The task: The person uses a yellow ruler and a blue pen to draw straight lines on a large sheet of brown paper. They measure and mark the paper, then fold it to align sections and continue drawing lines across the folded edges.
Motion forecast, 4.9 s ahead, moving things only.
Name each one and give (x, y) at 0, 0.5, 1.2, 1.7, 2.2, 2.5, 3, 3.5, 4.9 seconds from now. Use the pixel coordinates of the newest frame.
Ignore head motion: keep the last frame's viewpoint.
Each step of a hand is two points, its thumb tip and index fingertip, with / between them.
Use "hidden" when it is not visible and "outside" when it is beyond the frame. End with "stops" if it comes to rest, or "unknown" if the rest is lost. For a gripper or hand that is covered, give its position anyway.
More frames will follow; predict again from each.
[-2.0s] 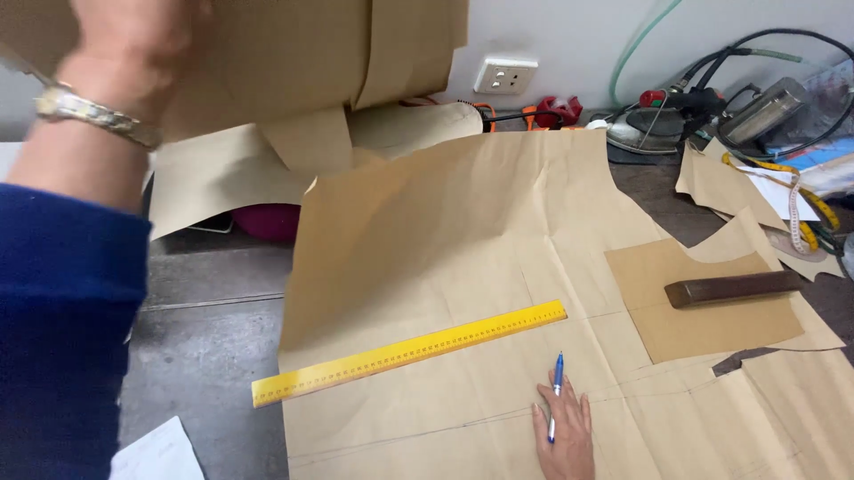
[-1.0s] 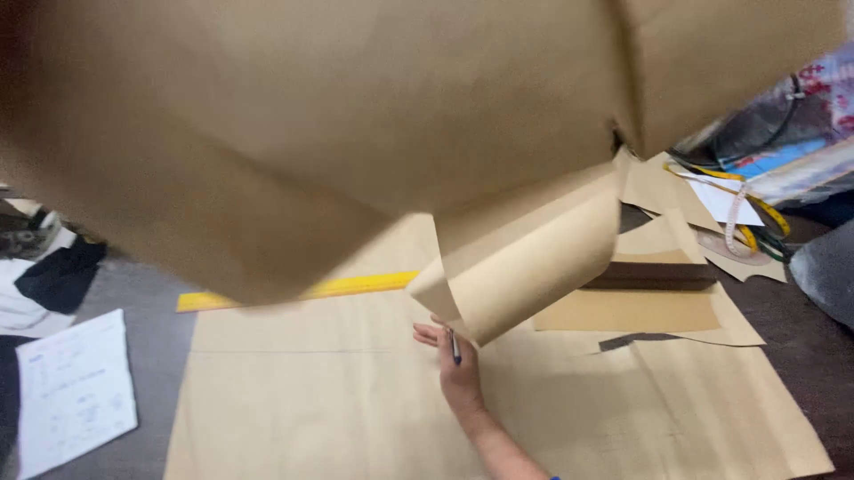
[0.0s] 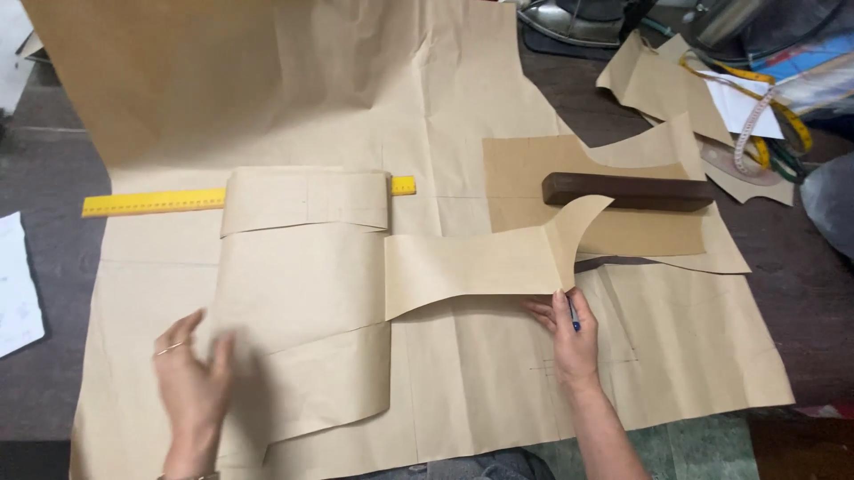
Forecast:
brown paper pattern piece with two long strips: (347, 293) (349, 289) (347, 287) (351, 285) (348, 287) (338, 293) (336, 293) (346, 303) (271, 259)
blue pen: (574, 313) (579, 299) (559, 297) (603, 256) (522, 157) (486, 140) (450, 144) stops
left hand: (227, 338)/(201, 312) (324, 336)/(309, 303) (346, 344)/(329, 305) (311, 344)/(270, 297) (293, 369)/(238, 323) (256, 382)/(201, 350) (236, 391)/(202, 366) (259, 404)/(248, 378) (297, 415)/(189, 350)
right hand: (558, 291)/(547, 291) (561, 295)/(564, 278) (535, 283)/(546, 277) (556, 266)/(571, 255) (481, 176)/(502, 156) (438, 161)/(457, 134) (299, 236)/(288, 184) (296, 224)/(301, 183) outside

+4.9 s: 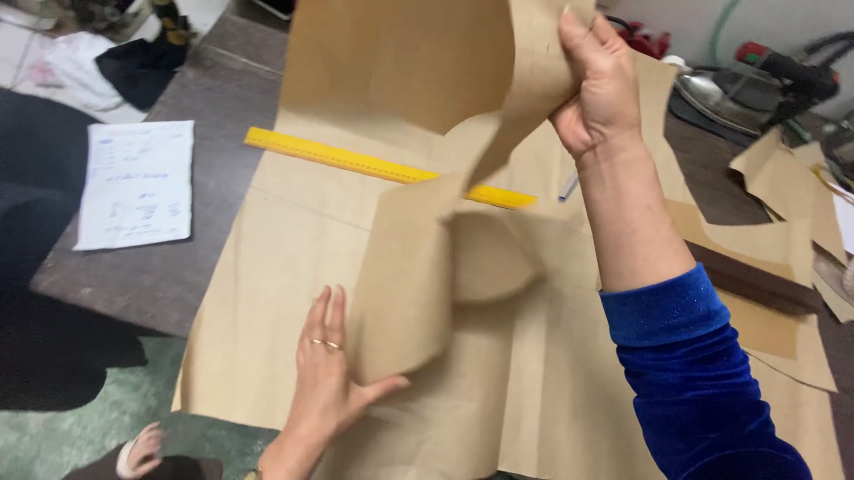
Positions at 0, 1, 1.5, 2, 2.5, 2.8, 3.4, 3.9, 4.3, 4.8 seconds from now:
brown paper pattern piece with two long strips: (434, 240) (449, 226) (474, 274) (477, 261) (475, 255) (470, 262) (470, 262) (463, 254) (466, 260) (488, 258)
blue pen: (570, 185) (570, 185) (570, 185) (570, 185) (570, 185) (583, 180) (594, 153) (594, 153) (584, 140) (832, 272)
left hand: (404, 387)/(338, 297) outside (462, 221)/(472, 191) (417, 323)/(412, 287) (406, 332)/(398, 292) (386, 328)/(375, 290) (434, 309)/(430, 278) (494, 319)/(490, 289) (503, 323)/(500, 309) (590, 283)/(574, 308)
right hand: (560, 23)/(558, 6) (850, 211)/outside (755, 243)/(767, 233) (762, 208)/(775, 228) (671, 185)/(679, 173) (566, 184)/(578, 174) (639, 211)/(631, 203) (537, 190)/(540, 182) (516, 184)/(516, 178) (737, 302)/(725, 294)

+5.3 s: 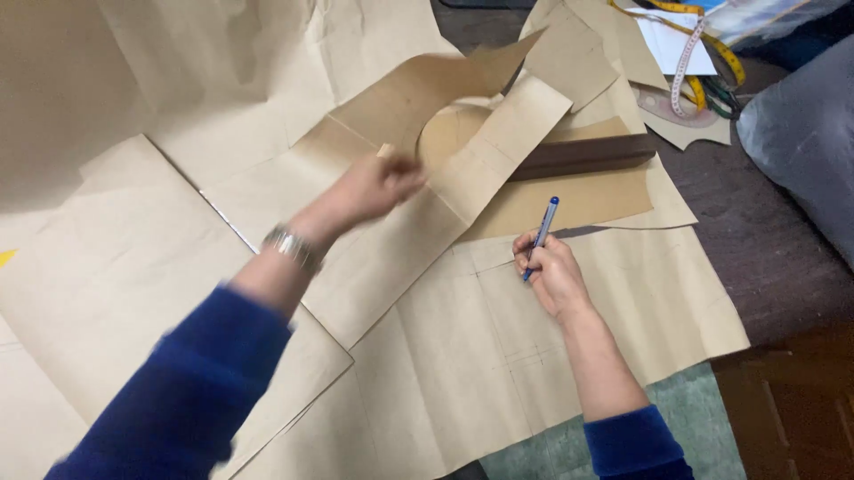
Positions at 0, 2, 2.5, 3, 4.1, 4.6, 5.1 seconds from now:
brown paper pattern piece with two long strips: (254, 240) (219, 189) (218, 192) (204, 193) (239, 194) (220, 209) (221, 209)
blue pen: (540, 237) (458, 233) (528, 205) (509, 216) (483, 204) stops
right hand: (529, 266)/(524, 246) (457, 231)/(462, 228) (520, 193)/(522, 200) (499, 225)/(504, 229) (493, 227)/(496, 232) stops

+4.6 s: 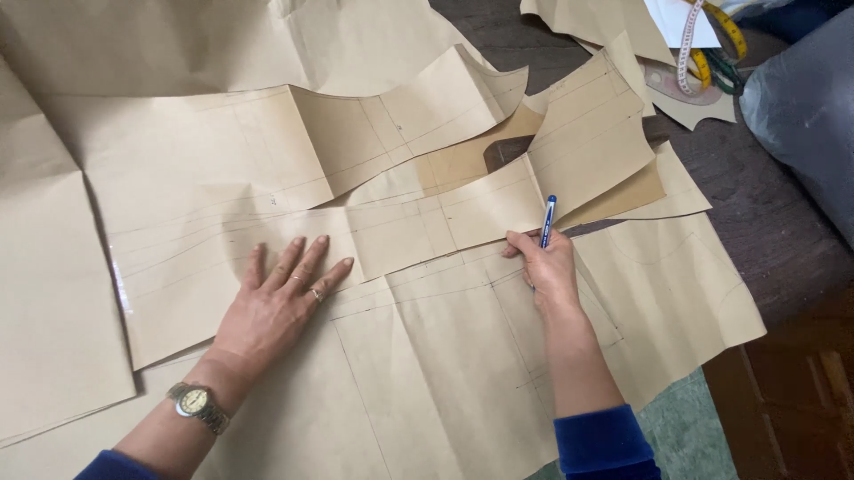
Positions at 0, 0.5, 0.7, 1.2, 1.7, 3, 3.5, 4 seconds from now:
brown paper pattern piece with two long strips: (180, 233) (182, 233) (181, 236) (184, 232) (190, 235) (205, 228) (215, 223) (216, 225)
left hand: (301, 297)/(348, 264) (339, 296)/(352, 275) (361, 273)/(361, 262) (383, 279)/(410, 256) (386, 273)/(412, 250) (398, 278)/(442, 248) (395, 277)/(442, 245) (391, 277)/(439, 246)

